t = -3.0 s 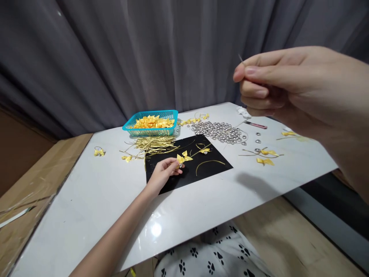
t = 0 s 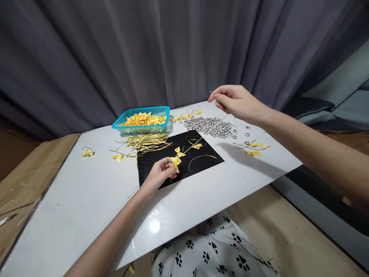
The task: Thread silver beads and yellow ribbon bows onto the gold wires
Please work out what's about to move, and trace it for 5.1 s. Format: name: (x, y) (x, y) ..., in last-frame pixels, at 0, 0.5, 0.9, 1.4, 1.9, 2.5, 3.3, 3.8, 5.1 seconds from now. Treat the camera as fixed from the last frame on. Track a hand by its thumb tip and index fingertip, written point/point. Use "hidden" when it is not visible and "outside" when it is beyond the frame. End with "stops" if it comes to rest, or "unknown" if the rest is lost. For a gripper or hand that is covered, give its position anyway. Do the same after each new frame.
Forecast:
yellow ribbon bow with silver bead: (176, 163) (165, 155) (165, 151) (171, 155) (173, 157) (175, 160) (167, 167) (164, 166) (166, 148)
needle with gold thread: (211, 92) (218, 107) (219, 107) (227, 62) (238, 40) (210, 64) (220, 88) (221, 86) (188, 84)
left hand: (180, 169)/(177, 165) (165, 159)/(164, 156) (165, 153)/(163, 151) (169, 154)/(166, 155) (170, 156)/(167, 160) (173, 156)/(169, 160) (166, 161)/(163, 166) (168, 165)/(163, 165) (166, 147)/(163, 147)
right hand: (212, 97)/(211, 102) (220, 110)/(214, 116) (221, 111)/(216, 116) (228, 74)/(218, 83) (229, 64)/(214, 76) (215, 73)/(203, 85) (220, 96)/(215, 105) (222, 93)/(217, 100) (189, 84)/(185, 87)

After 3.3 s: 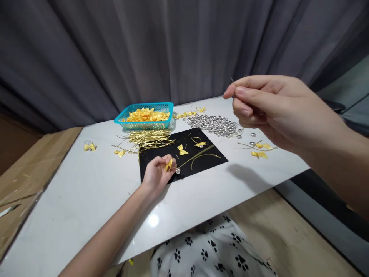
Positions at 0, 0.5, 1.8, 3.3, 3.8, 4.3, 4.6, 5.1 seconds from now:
yellow ribbon bow with silver bead: (170, 165) (167, 164) (169, 145) (167, 147) (170, 149) stops
needle with gold thread: (233, 82) (234, 80) (197, 77) (193, 105) (181, 127) (173, 142) (175, 145) (175, 147)
left hand: (169, 159)/(165, 164) (170, 162)/(165, 163) (170, 144)/(166, 144) (167, 146)/(164, 148) (170, 147)/(167, 149) stops
right hand: (232, 91)/(226, 100) (234, 88)/(229, 95) (198, 76)/(194, 80) (193, 102)/(203, 116) (180, 125)/(182, 132) (178, 144)/(174, 145) (179, 145)/(176, 148) (178, 148)/(175, 151)

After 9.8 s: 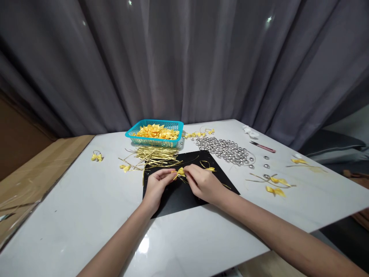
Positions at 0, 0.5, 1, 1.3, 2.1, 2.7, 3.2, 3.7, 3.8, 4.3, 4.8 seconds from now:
left hand: (179, 172)/(175, 170) (179, 173)/(175, 170) (178, 172)/(175, 170) (178, 172)/(176, 170) (178, 172)/(175, 169) (180, 173)/(177, 171) (179, 173)/(176, 169) (178, 173)/(175, 171) (179, 174)/(176, 171) (181, 177)/(178, 175) (180, 179)/(180, 180)
right hand: (188, 174)/(183, 175) (189, 174)/(184, 176) (188, 174)/(184, 175) (188, 175)/(184, 177) (187, 178)/(184, 183) (184, 176)/(181, 179) (184, 177)/(182, 181) stops

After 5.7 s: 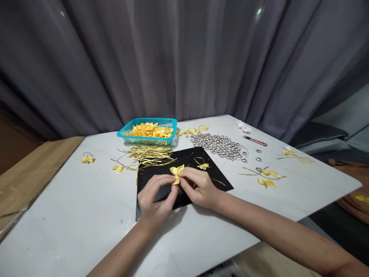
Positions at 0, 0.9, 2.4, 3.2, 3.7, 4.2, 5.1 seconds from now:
left hand: (174, 184)/(177, 181) (173, 172)/(172, 173) (180, 176)/(180, 179) (181, 176)/(181, 179) (182, 177)/(182, 179) (183, 176)/(183, 179) (172, 180)/(176, 174)
right hand: (180, 178)/(177, 182) (181, 174)/(175, 174) (185, 175)/(180, 177) (185, 175)/(181, 177) (186, 177)/(182, 182) (186, 177)/(180, 177) (181, 180)/(177, 179)

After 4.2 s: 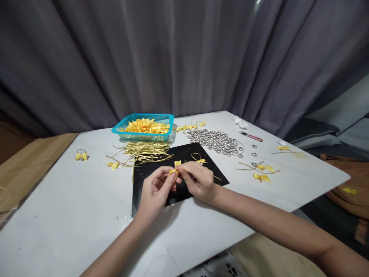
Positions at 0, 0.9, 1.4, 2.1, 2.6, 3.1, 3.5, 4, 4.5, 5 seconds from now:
yellow ribbon bow with silver bead: (174, 168) (174, 168) (174, 169) (147, 161) (154, 164) (164, 168) stops
needle with gold thread: hidden hidden hidden (254, 101) (242, 109) hidden hidden hidden hidden hidden
left hand: (178, 172)/(178, 174) (168, 176)/(172, 169) (169, 176)/(173, 171) (153, 160)/(150, 163) (158, 164)/(154, 168) (164, 166)/(160, 165) (166, 166)/(166, 165) (170, 169)/(162, 166) stops
right hand: (181, 173)/(176, 173) (177, 176)/(173, 174) (178, 173)/(174, 173) (248, 109)/(244, 116) (239, 116)/(239, 117) (177, 159)/(174, 161) (169, 166)/(167, 168) (169, 159)/(172, 161) (178, 162)/(171, 162) (179, 165)/(171, 163)

